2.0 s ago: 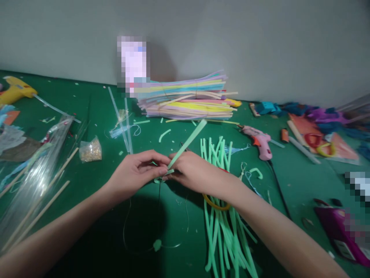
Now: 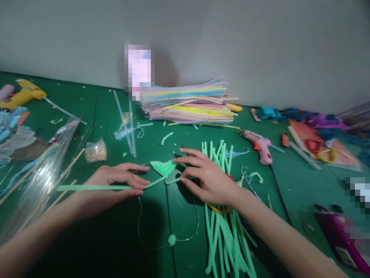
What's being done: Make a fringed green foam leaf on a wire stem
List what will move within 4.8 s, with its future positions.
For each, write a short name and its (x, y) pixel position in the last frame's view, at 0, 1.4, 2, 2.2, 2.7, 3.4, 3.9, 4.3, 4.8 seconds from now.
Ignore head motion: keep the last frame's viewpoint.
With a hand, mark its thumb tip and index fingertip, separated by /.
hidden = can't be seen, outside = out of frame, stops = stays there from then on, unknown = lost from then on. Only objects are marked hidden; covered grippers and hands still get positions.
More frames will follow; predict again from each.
green pipe-cleaner leaf on a wire stem: (163, 168) (166, 174) (163, 174) (162, 175) (165, 165) (173, 158) (176, 156) (183, 151) (195, 171)
left hand: (140, 189)/(142, 193) (163, 189)/(166, 192) (153, 189)/(156, 193) (154, 187)/(156, 193) (158, 165)/(156, 167) (167, 167)/(164, 155) (143, 143)/(115, 116) (173, 160)/(168, 166) (179, 170)/(180, 175)
right hand: (184, 180)/(184, 184) (174, 183)/(175, 185) (180, 180)/(183, 185) (182, 178)/(185, 183) (175, 175)/(173, 175) (179, 168)/(181, 170) (180, 167)/(186, 169) (184, 162)/(184, 164) (197, 167)/(198, 160)

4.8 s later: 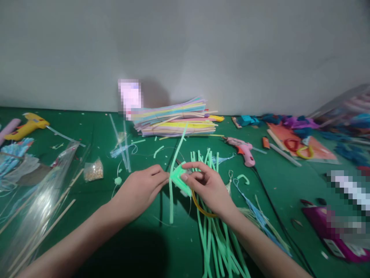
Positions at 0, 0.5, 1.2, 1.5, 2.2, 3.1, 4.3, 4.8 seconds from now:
green pipe-cleaner leaf on a wire stem: (180, 179) (180, 179) (173, 167) (170, 164) (169, 163) (170, 163) stops
left hand: (166, 180)/(169, 184) (171, 182)/(167, 187) (166, 171)/(157, 182) (164, 167)/(155, 178) (162, 166)/(155, 178) (163, 167)/(156, 178) (165, 168)/(155, 183) (168, 170)/(160, 186)
right hand: (180, 175)/(183, 169) (187, 174)/(183, 172) (186, 180)/(177, 187) (188, 185)/(181, 185) (189, 188)/(178, 183) (190, 187)/(173, 177) (184, 179)/(178, 181) (183, 178)/(181, 184)

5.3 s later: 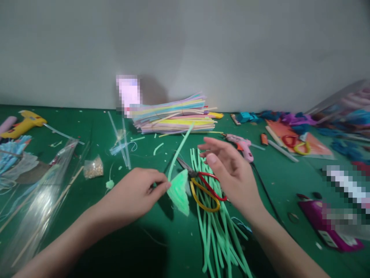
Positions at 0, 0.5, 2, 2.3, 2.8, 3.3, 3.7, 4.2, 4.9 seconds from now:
green pipe-cleaner leaf on a wire stem: (179, 192) (180, 212) (173, 201) (174, 191) (193, 174) (181, 189) (182, 195) (187, 193) (177, 188)
left hand: (171, 182)/(167, 195) (174, 200)/(167, 210) (165, 198)/(158, 204) (167, 189)/(157, 196) (174, 175)/(176, 172) (180, 178)/(176, 182) (178, 176)/(172, 183) (188, 185)/(180, 185) (174, 167)/(170, 176)
right hand: (207, 155)/(204, 140) (213, 158)/(207, 153) (229, 148)/(218, 137) (190, 179)/(182, 169) (191, 175)/(194, 170) (178, 190)/(182, 195) (196, 176)/(186, 165) (192, 174)/(188, 176) (197, 184)/(186, 173)

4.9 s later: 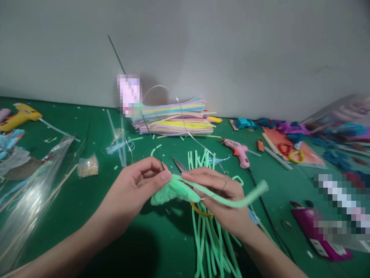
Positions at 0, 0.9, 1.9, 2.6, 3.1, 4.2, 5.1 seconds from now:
green pipe-cleaner leaf on a wire stem: (173, 192) (173, 194) (172, 188) (166, 178) (167, 186) (175, 186) (175, 182)
left hand: (171, 170)/(166, 179) (180, 177)/(171, 180) (177, 176)/(170, 176) (171, 170)/(166, 174) (172, 173)/(165, 176) (179, 178)/(172, 181) (183, 183)/(171, 189)
right hand: (194, 188)/(182, 177) (185, 202)/(177, 179) (193, 181)/(189, 176) (193, 183)/(182, 163) (195, 178)/(182, 168) (189, 179)/(187, 171) (190, 175)/(188, 179)

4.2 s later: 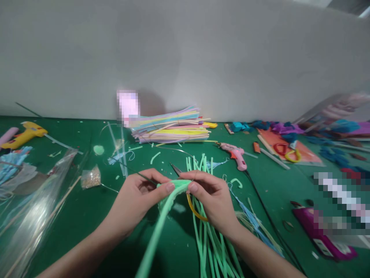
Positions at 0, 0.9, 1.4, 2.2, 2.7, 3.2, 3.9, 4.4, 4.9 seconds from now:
green pipe-cleaner leaf on a wire stem: (172, 192) (172, 188) (175, 184) (173, 188) (173, 190) (175, 190) (168, 196) (180, 187) (182, 190)
left hand: (176, 184)/(170, 187) (180, 188)/(170, 194) (170, 182)/(169, 184) (177, 187)/(180, 192) (176, 181)/(173, 186) (176, 193)/(170, 199) (162, 182)/(174, 175) (160, 189)/(168, 192) (167, 178)/(180, 188)
right hand: (185, 184)/(182, 176) (186, 180)/(185, 184) (193, 175)/(189, 178) (190, 178)/(188, 184) (186, 182)/(185, 187) (190, 179)/(188, 187) (173, 199)/(173, 201) (184, 193)/(188, 199) (187, 190)/(181, 191)

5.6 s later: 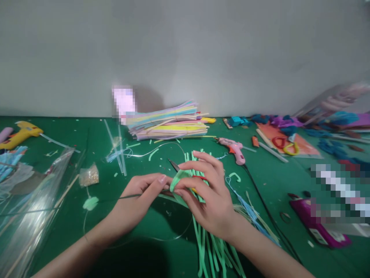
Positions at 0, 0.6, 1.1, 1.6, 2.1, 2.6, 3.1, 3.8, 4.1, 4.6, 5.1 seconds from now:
green pipe-cleaner leaf on a wire stem: (179, 181) (176, 180) (153, 156) (166, 156) (188, 184) (202, 158) (179, 179) (168, 170) (172, 180) (172, 178) (172, 176)
scissors with one red and one yellow handle: (191, 187) (191, 187) (191, 187) (191, 187) (191, 187) (191, 187) (191, 187) (213, 166) (203, 181) (206, 181) (207, 180)
left hand: (167, 174)/(177, 187) (169, 171)/(169, 187) (152, 159)/(151, 158) (154, 173)/(163, 164) (164, 196)/(181, 196) (158, 169)/(157, 156) (159, 172)/(165, 164) (163, 183)/(152, 167) (166, 207)/(164, 186) (167, 203)/(164, 181) (167, 198)/(167, 182)
right hand: (183, 186)/(178, 189) (169, 204)/(169, 182) (184, 170)/(173, 169) (197, 156)/(178, 158) (186, 180)/(187, 188) (206, 156)/(203, 157) (201, 177)/(200, 169) (212, 174)/(216, 161) (204, 189)/(203, 170) (203, 187)/(205, 171) (199, 194)/(210, 170)

